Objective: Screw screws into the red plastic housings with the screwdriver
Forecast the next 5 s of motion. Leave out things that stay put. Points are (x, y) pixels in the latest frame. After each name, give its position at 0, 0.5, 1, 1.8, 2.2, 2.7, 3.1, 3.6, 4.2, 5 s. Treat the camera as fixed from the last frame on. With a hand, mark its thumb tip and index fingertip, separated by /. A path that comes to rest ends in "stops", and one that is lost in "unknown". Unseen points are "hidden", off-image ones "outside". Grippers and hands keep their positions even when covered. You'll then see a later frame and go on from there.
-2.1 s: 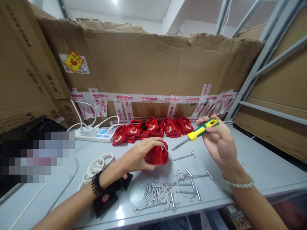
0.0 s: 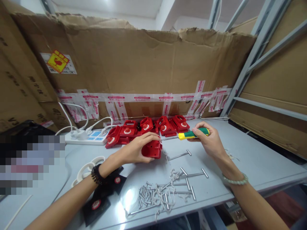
right hand: (192, 128)/(195, 130) (193, 128)/(196, 130) (193, 127)/(196, 130) (193, 127)/(196, 130) (193, 128)/(196, 130) (193, 129)/(196, 131) (192, 132)/(197, 133) (198, 126)/(200, 128) (195, 126)/(197, 129) (195, 126)/(197, 128)

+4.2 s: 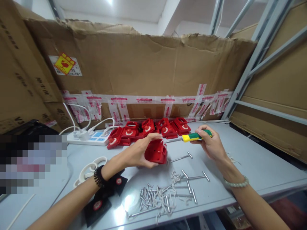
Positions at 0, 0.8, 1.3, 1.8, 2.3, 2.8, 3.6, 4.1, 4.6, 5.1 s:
green and yellow screwdriver: (189, 137) (190, 137) (189, 138) (190, 137) (190, 138) (192, 137) (191, 139) (188, 142) (178, 140) (175, 141)
red plastic housing: (155, 151) (156, 152) (156, 154) (156, 156) (156, 157) (156, 158) (156, 157) (153, 154) (143, 152) (140, 153)
left hand: (156, 164)/(163, 139) (156, 165)/(162, 139) (156, 168)/(163, 139) (156, 170)/(162, 137) (157, 167)/(163, 144) (157, 169)/(164, 146) (157, 169)/(164, 147) (153, 166)/(163, 146) (142, 163)/(152, 141) (141, 164)/(149, 143)
right hand: (197, 129)/(199, 132) (197, 128)/(199, 131) (197, 129)/(199, 132) (198, 129)/(200, 132) (198, 129)/(200, 132) (201, 129)/(203, 132) (199, 130)/(201, 133) (199, 132)/(198, 139) (187, 138)/(190, 135) (187, 141)/(188, 138)

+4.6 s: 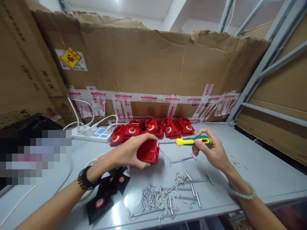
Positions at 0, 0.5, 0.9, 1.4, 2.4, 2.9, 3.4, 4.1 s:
green and yellow screwdriver: (185, 142) (181, 142) (182, 143) (182, 142) (181, 148) (198, 141) (176, 140) (174, 145)
red plastic housing: (148, 151) (145, 153) (146, 153) (145, 149) (138, 135) (143, 146) (153, 155) (155, 156)
left hand: (146, 163)/(157, 141) (145, 164)/(154, 142) (146, 164)/(156, 143) (142, 151)/(156, 143) (142, 145)/(155, 145) (145, 149)/(154, 140) (154, 162)/(160, 144) (156, 163)/(166, 152)
right hand: (195, 140)/(198, 137) (194, 143)/(195, 139) (196, 143)/(197, 140) (195, 145)/(195, 139) (193, 144)/(191, 153) (214, 131)/(209, 137) (162, 149)/(160, 137) (163, 153)/(161, 146)

